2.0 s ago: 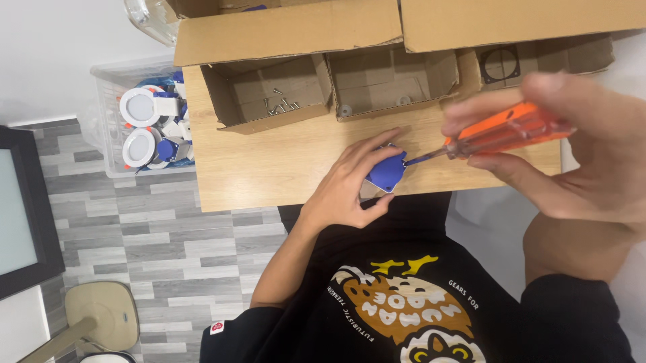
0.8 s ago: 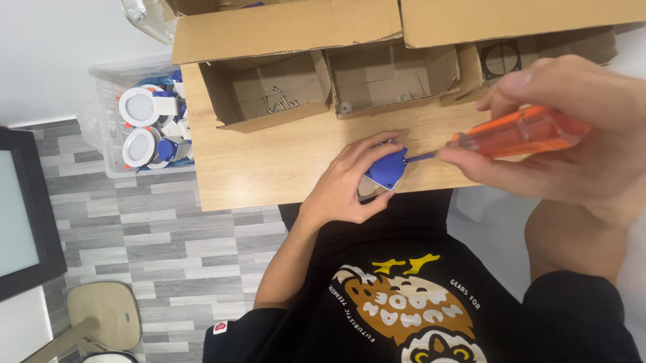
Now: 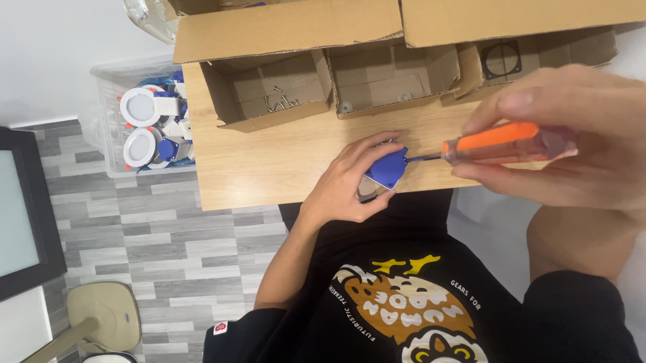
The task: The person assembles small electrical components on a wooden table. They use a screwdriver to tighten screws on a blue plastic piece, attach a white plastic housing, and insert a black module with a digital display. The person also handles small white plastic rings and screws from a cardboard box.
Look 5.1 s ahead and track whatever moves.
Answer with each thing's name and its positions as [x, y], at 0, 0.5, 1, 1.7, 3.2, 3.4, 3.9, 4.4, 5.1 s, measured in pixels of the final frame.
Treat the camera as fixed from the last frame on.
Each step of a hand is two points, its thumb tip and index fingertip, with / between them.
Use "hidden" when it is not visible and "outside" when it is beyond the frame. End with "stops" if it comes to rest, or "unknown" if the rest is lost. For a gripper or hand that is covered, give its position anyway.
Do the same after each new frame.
orange-handled screwdriver: [479, 147] [478, 147] [481, 144] [476, 150] [467, 166] [472, 169] [466, 155] [470, 167] [521, 157]
right hand: [463, 168]/[497, 92] [471, 175]/[491, 109] [437, 172]/[497, 102] [483, 166]/[500, 107] [431, 185]/[472, 130] [485, 183]/[475, 140] [442, 188]/[471, 129] [467, 177]/[488, 135] [561, 146]/[526, 142]

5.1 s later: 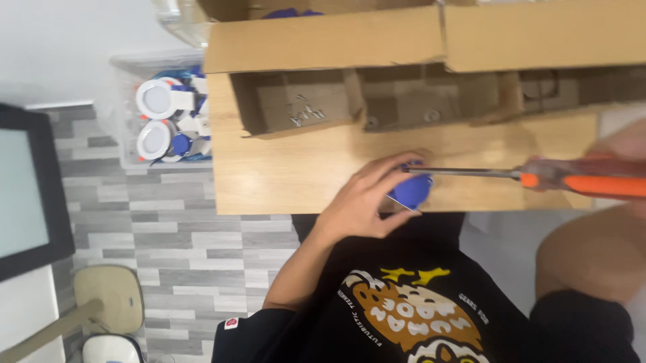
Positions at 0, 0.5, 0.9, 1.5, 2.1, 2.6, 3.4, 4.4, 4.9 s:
orange-handled screwdriver: [545, 176] [449, 105] [373, 100] [369, 89] [482, 125] [513, 186] [516, 204] [578, 228] [555, 216]
small metal screw: hidden hidden hidden [280, 86] [310, 103] [355, 163] [362, 181] [439, 211] [428, 207]
left hand: [420, 212]/[421, 169] [414, 207]/[418, 164] [413, 200]/[419, 164] [415, 209]/[420, 165] [390, 213]/[382, 173] [353, 182]/[340, 164] [364, 180]/[363, 173] [398, 219]/[422, 188] [406, 213]/[409, 173]
right hand: [589, 169]/[552, 161] [502, 120]/[495, 75] [390, 121]/[413, 102] [392, 102]/[404, 84] [537, 147]/[596, 121] [594, 218]/[603, 181] [587, 230]/outside outside/[642, 193] [607, 237]/[576, 184]

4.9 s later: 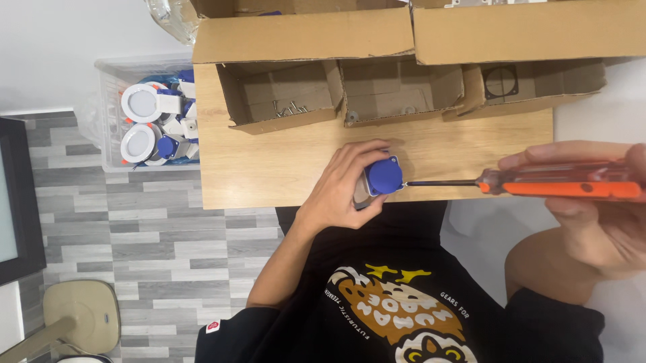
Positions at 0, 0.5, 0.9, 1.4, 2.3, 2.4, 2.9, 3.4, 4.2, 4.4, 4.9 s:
orange-handled screwdriver: [515, 183] [483, 190] [479, 175] [491, 192] [484, 196] [483, 194] [477, 191] [476, 201] [480, 201] [475, 193] [472, 194]
right hand: [557, 194]/[531, 155] [516, 201]/[545, 172] [453, 182]/[532, 117] [524, 190]/[462, 174] [504, 190]/[465, 175] [476, 215]/[508, 180] [436, 209]/[496, 165] [467, 219]/[491, 187] [492, 212]/[500, 186] [459, 215]/[497, 170] [446, 223]/[489, 176]

